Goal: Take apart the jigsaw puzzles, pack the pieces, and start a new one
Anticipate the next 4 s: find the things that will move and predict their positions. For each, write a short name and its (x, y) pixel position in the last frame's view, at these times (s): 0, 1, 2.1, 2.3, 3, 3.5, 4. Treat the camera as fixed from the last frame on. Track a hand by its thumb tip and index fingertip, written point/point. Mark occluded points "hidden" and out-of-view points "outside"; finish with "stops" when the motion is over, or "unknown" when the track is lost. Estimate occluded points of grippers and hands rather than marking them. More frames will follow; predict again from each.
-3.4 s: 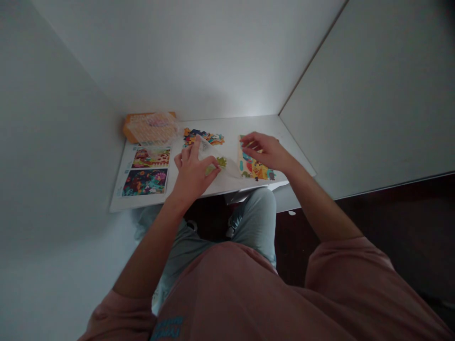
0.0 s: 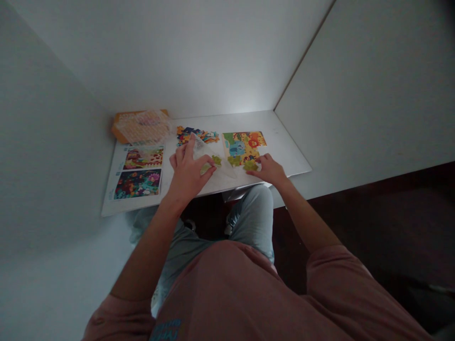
clear plastic bag: (214, 162) (212, 162) (213, 164) (213, 166) (205, 160) stops
green-backed puzzle chunk: (235, 161) (237, 159) (217, 138) (210, 147) hidden hidden hidden
left hand: (215, 168)/(214, 166) (215, 169)/(214, 167) (216, 171)/(215, 167) (217, 170)/(215, 166) (210, 166)/(208, 164) (207, 166)/(204, 164) (208, 166)/(204, 164)
right hand: (250, 170)/(257, 163) (238, 160)/(239, 150) (220, 134)/(226, 130) (213, 143)/(216, 138) (234, 168)/(234, 157) (252, 167)/(261, 156) unknown

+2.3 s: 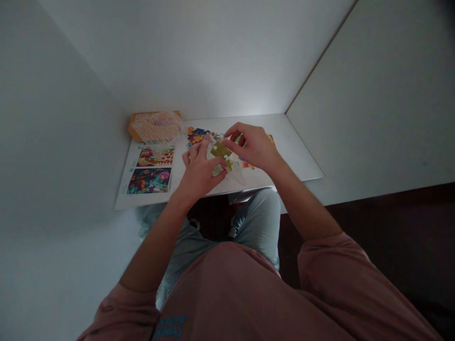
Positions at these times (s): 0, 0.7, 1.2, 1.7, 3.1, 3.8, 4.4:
clear plastic bag: (223, 167) (216, 161) (212, 161) (213, 161) (216, 160) stops
yellow puzzle chunk: hidden hidden hidden hidden (263, 158) (262, 155) (262, 147)
left hand: (227, 171)/(226, 167) (221, 167)/(219, 165) (218, 167)/(215, 165) (219, 167)/(215, 165) (221, 167)/(219, 165) stops
right hand: (226, 145)/(229, 140) (243, 170)/(243, 159) (261, 170)/(270, 159) unknown

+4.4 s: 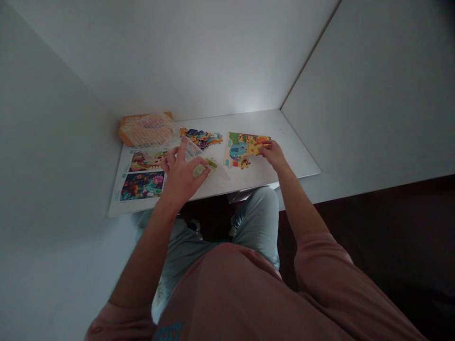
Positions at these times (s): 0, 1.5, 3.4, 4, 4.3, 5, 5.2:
clear plastic bag: (206, 164) (206, 166) (206, 168) (214, 170) (214, 169) (210, 167) (209, 165)
green-backed puzzle corner chunk: hidden (242, 173) hidden (215, 149) (213, 147) hidden hidden
left hand: (211, 170)/(210, 168) (208, 174)/(207, 170) (208, 172)/(208, 171) (215, 175)/(215, 171) (215, 175)/(216, 172) (211, 173)/(211, 171) (207, 178)/(207, 178)
right hand: (260, 148)/(263, 143) (243, 189)/(242, 174) unknown

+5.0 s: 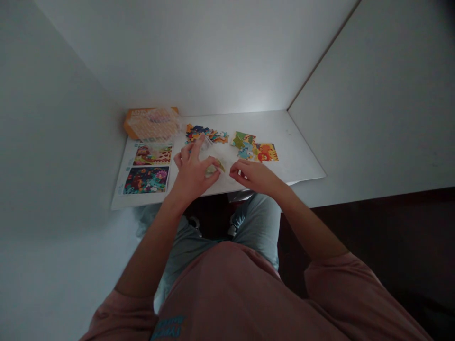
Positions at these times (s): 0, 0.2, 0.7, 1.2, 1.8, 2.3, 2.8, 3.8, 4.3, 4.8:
green-backed puzzle chunk: (244, 139) (244, 139) (241, 139) (248, 124) hidden hidden hidden hidden hidden hidden
light blue puzzle chunk: hidden hidden hidden (241, 156) (241, 156) (241, 156) (241, 156) (243, 155) (226, 145) hidden
right hand: (235, 175)/(231, 175) (242, 164)/(239, 161) (244, 142)/(247, 142) (255, 120)/(258, 123) (237, 144)/(236, 141) (244, 146)/(255, 138) (250, 130)/(255, 126) (241, 163)/(248, 157) (232, 148)/(235, 138) (245, 150)/(251, 144)

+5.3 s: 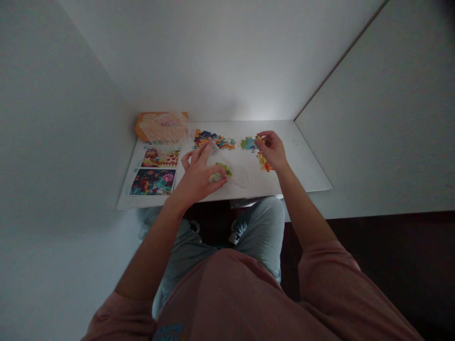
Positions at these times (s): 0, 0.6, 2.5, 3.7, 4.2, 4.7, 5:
animal jigsaw puzzle: (265, 162) (265, 162) (267, 161) (261, 175) (257, 162) (254, 163) (248, 150)

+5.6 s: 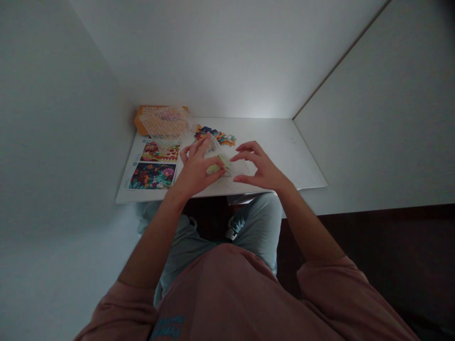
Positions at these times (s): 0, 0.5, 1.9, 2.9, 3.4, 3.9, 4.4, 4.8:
clear plastic bag: (223, 165) (228, 175) (139, 100) (143, 104) stops
plastic bag with red print: (164, 121) (164, 121) (164, 121) (157, 139) stops
pile of dark colourful puzzle pieces: (215, 135) (215, 135) (215, 135) (215, 135) (216, 134) (224, 134) stops
left hand: (226, 171)/(224, 170) (224, 172)/(190, 139) (158, 101)/(134, 97) (158, 150)/(162, 149) (221, 148)/(215, 133) (219, 153)/(224, 141) (228, 159)/(231, 144) (216, 145)/(216, 135)
right hand: (236, 178)/(232, 159) (237, 159)/(227, 148) (242, 166)/(240, 163) (242, 167)/(241, 165) (241, 166)/(240, 161) (231, 141)/(228, 130) (242, 134)/(238, 130) (238, 145)/(236, 134)

